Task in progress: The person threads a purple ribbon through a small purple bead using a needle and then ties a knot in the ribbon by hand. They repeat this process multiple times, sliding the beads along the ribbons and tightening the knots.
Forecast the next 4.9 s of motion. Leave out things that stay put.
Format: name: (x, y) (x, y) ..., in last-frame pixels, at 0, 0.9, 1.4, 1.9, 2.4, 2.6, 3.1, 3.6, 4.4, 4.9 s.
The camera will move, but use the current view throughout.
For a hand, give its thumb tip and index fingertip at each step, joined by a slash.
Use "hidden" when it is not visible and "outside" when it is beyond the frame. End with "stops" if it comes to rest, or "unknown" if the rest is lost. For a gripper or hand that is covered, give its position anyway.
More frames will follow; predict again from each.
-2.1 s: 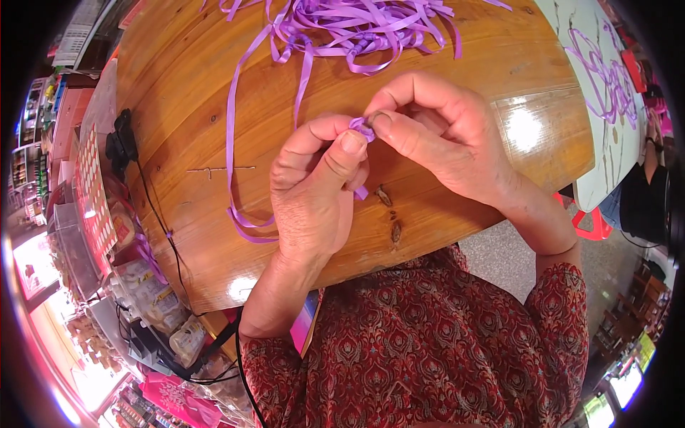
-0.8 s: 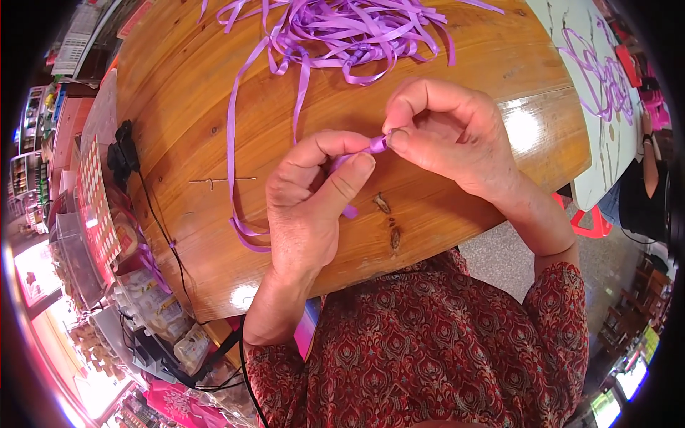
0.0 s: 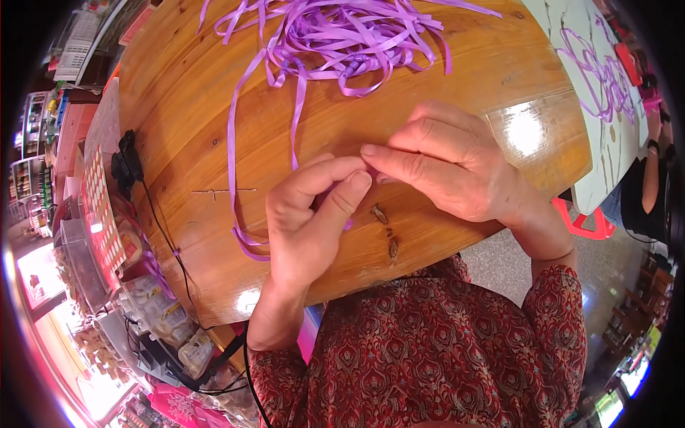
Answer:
purple ribbon with small knots: (372, 172) (366, 168) (373, 179) (377, 195) (284, 202) (284, 153) (382, 152) (401, 157) (389, 154) (372, 181)
left hand: (367, 176)/(368, 163) (348, 178)/(348, 178) (360, 184)/(357, 184) (339, 201)/(348, 189) (85, 263)/(88, 245) (129, 184)/(116, 181) (355, 153)/(366, 154) (390, 157)/(390, 137) (372, 152)/(370, 149) (361, 166)/(353, 148)
right hand: (399, 179)/(376, 150) (401, 207)/(373, 126) (397, 184)/(395, 166) (369, 223)/(336, 148) (475, 141)/(457, 130) (487, 102)/(472, 97) (460, 143)/(456, 123) (421, 153)/(410, 127) (429, 165)/(421, 156) (397, 195)/(378, 186)

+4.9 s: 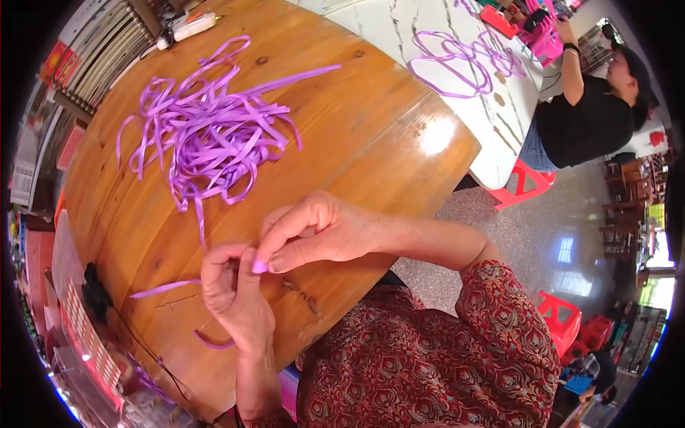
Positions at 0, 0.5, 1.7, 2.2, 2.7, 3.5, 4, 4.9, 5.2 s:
purple ribbon with small knots: (260, 265) (241, 243) (261, 246) (249, 251) (252, 252) (247, 241) (249, 241) (251, 237) (244, 248)
left hand: (254, 256)/(242, 245) (247, 259)/(239, 249) (261, 257)/(258, 249) (255, 253)/(250, 242) (254, 249)/(256, 243) (249, 246)/(247, 243) (247, 254)/(241, 240) (247, 249)/(242, 238) (246, 247)/(247, 243)
right hand: (277, 270)/(260, 268) (265, 254)/(240, 241) (278, 254)/(257, 240) (285, 254)/(249, 246) (278, 242)/(244, 241) (257, 240)/(258, 233) (264, 238)/(263, 233) (267, 212)/(259, 207) (270, 257)/(237, 242)

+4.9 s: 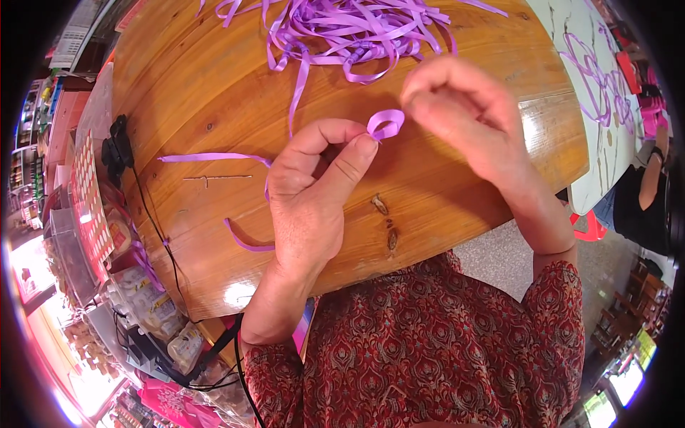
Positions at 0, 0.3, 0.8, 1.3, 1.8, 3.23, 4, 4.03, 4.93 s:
purple ribbon with small knots: (380, 131) (368, 140) (379, 139) (377, 144) (344, 184) (366, 135) (357, 136) (356, 135) (365, 128)
left hand: (368, 143)/(367, 127) (370, 140)/(370, 135) (361, 145)/(362, 143) (352, 143)/(352, 140) (346, 150)/(345, 132) (349, 149)/(351, 131) (353, 134)/(362, 128) (355, 135)/(363, 129) (369, 137)/(366, 131)
right hand: (418, 111)/(406, 101) (395, 166)/(370, 128) (415, 138)/(394, 86) (423, 156)/(415, 134) (387, 206)/(356, 192) (388, 150)/(377, 132) (397, 141)/(384, 139) (398, 140)/(383, 138) (394, 136)/(384, 109)

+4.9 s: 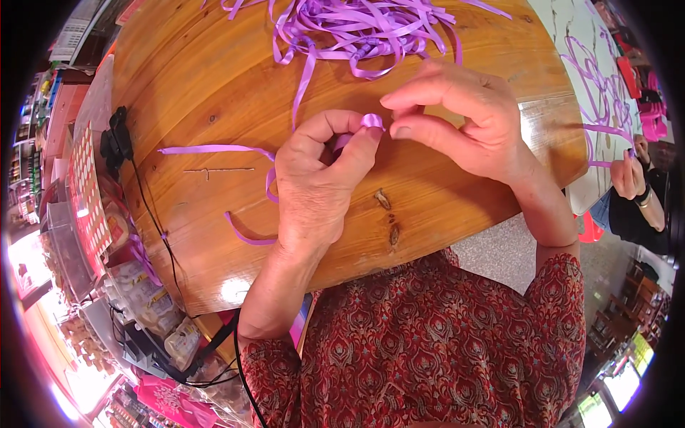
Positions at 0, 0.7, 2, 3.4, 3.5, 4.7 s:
purple ribbon with small knots: (371, 122) (370, 128) (384, 130) (363, 138) (361, 137) (339, 145)
left hand: (375, 131)/(372, 125) (365, 140)/(364, 125) (368, 138)/(375, 119) (352, 148)/(353, 132) (352, 147)/(354, 132) (322, 148)/(318, 145)
right hand: (400, 130)/(392, 103) (390, 132)/(383, 124) (401, 134)/(390, 121) (396, 139)/(393, 106) (395, 144)/(392, 99) (396, 155)/(409, 139)

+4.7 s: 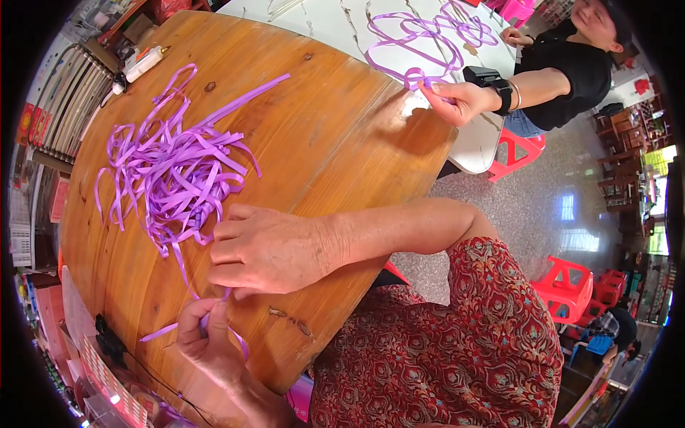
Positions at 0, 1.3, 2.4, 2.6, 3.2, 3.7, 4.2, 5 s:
purple ribbon with small knots: (226, 296) (197, 324) stops
purple ribbon with bead-like knots: (417, 79) (417, 79) (307, 275) (281, 287) (260, 303) (246, 311) stops
left hand: (219, 304)/(213, 306) (229, 283)/(209, 262) (295, 295)/(273, 268) (274, 313)/(254, 294) (262, 318)/(243, 312) (207, 335)/(199, 333) (245, 326)/(227, 317) (249, 321)/(230, 316)
right hand: (249, 292)/(247, 278) (324, 230)/(313, 193) (319, 284)/(292, 273) (298, 289)/(273, 286) (271, 308)/(245, 308) (276, 277)/(262, 278) (255, 311)/(238, 311) (257, 312)/(238, 313)

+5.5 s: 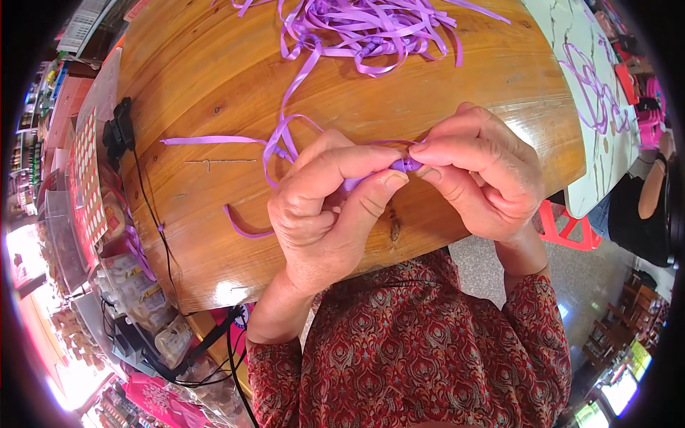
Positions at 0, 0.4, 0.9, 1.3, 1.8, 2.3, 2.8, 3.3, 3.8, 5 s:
purple ribbon with bead-like knots: (406, 165) (404, 173) (396, 177) (386, 159) (392, 165) (392, 169) (397, 185) (405, 198) (395, 175) (390, 164)
left hand: (397, 178)/(394, 154) (396, 182)/(391, 162) (390, 185)/(382, 171) (376, 177)/(366, 162) (386, 179)/(375, 155) (385, 181)/(375, 157) (391, 195)/(385, 173) (406, 215)/(398, 195) (388, 189)/(384, 171) (383, 173)/(375, 152)
right hand: (422, 168)/(422, 150) (414, 173)/(419, 153) (412, 178)/(412, 163) (397, 174)/(389, 131) (406, 173)/(402, 141) (398, 188)/(401, 156) (408, 199)/(403, 173) (412, 216)/(411, 185) (405, 206)/(396, 160) (406, 173)/(397, 148)

